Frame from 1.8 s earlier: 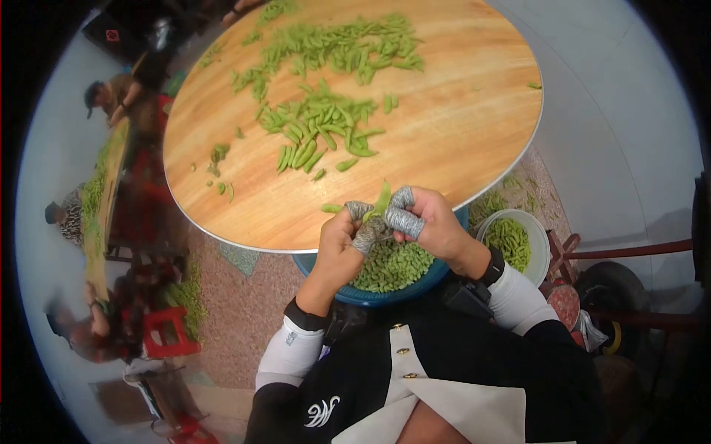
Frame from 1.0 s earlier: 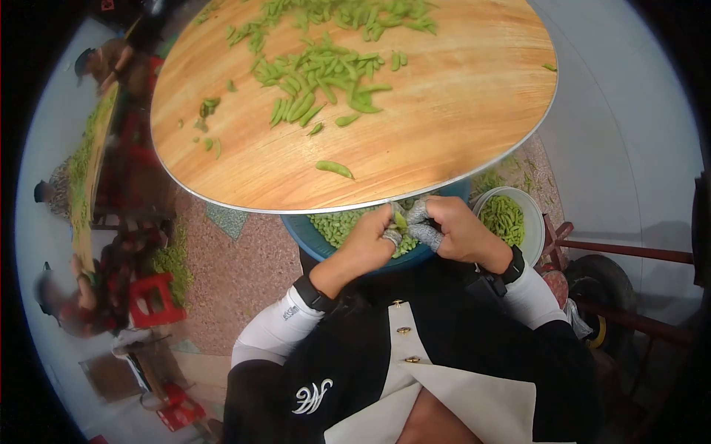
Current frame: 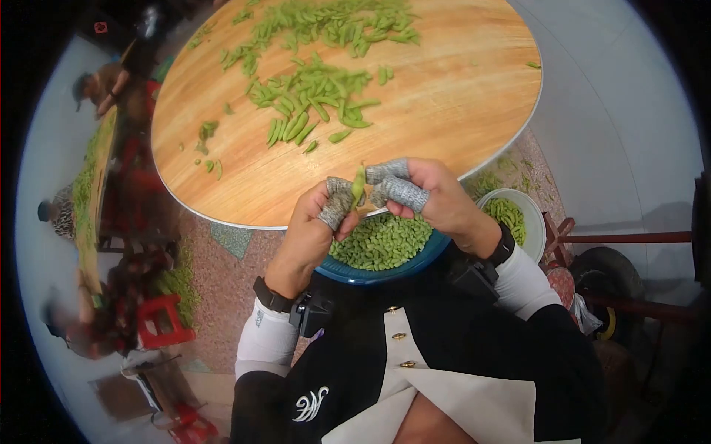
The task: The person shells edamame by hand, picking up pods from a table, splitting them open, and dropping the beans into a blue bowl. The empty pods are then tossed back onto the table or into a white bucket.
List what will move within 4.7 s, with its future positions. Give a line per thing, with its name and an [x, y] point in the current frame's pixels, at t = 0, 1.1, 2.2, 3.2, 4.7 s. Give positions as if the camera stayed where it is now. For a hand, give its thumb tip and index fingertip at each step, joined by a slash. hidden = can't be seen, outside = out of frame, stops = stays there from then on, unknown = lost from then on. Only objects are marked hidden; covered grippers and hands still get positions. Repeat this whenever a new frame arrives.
green edamame pod: [359, 185] [370, 188] [371, 197] hidden hidden
left hand: [350, 197]/[357, 195] [363, 204]/[368, 214] [361, 195]/[368, 202] [368, 197]/[368, 193] [372, 203]/[367, 188]
right hand: [383, 187]/[376, 188] [383, 192]/[377, 191] [389, 192]/[381, 192] [393, 201]/[385, 196] [386, 208]/[383, 198]

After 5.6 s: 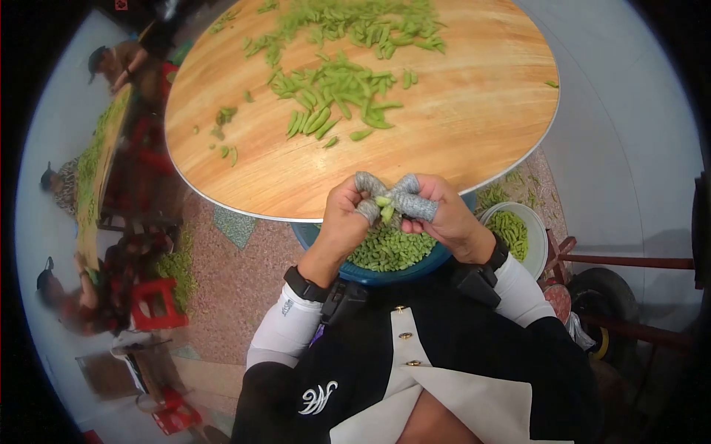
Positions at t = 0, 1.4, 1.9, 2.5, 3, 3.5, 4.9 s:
green edamame pod: [386, 208] [392, 195] [431, 218] [471, 195] [421, 175] hidden hidden
short green edamame pod: [361, 135] [361, 135] [361, 135] [368, 131] [381, 173] [396, 180] [397, 188]
left hand: [381, 203]/[385, 189] [385, 205]/[387, 198] [379, 242]/[394, 231] [350, 137]/[352, 123] [376, 187]/[371, 171] [394, 197]/[388, 179] [380, 208]/[387, 184]
right hand: [398, 195]/[395, 201] [410, 188]/[404, 189] [449, 206]/[447, 206] [486, 188]/[482, 185] [437, 165]/[433, 157] [538, 191]/[532, 187] [403, 192]/[402, 197]

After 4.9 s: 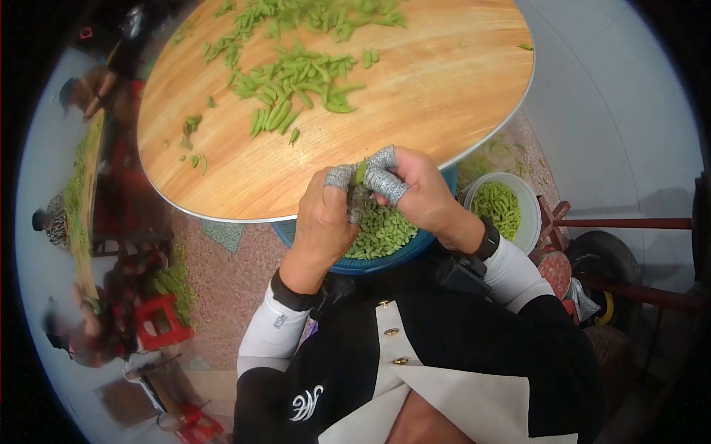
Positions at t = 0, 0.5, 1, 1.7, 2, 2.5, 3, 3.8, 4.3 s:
green edamame pod: [288, 122] [288, 122] [288, 122] [290, 117] [282, 120] [346, 168] [351, 168] [350, 169] [354, 182]
left hand: [348, 197]/[350, 171] [345, 180]/[351, 177] [348, 199]/[354, 189] [282, 126]/[275, 120] [279, 132]/[282, 130] [330, 180]/[337, 171] [332, 178]/[340, 172] [344, 192]/[339, 175] [339, 179]/[346, 186]
right hand: [368, 177]/[367, 182] [370, 184]/[370, 187] [370, 203]/[369, 197] [479, 182]/[480, 176] [396, 173]/[387, 167] [364, 171]/[358, 176] [364, 179]/[360, 182] [359, 182]/[359, 185] [370, 190]/[368, 190]

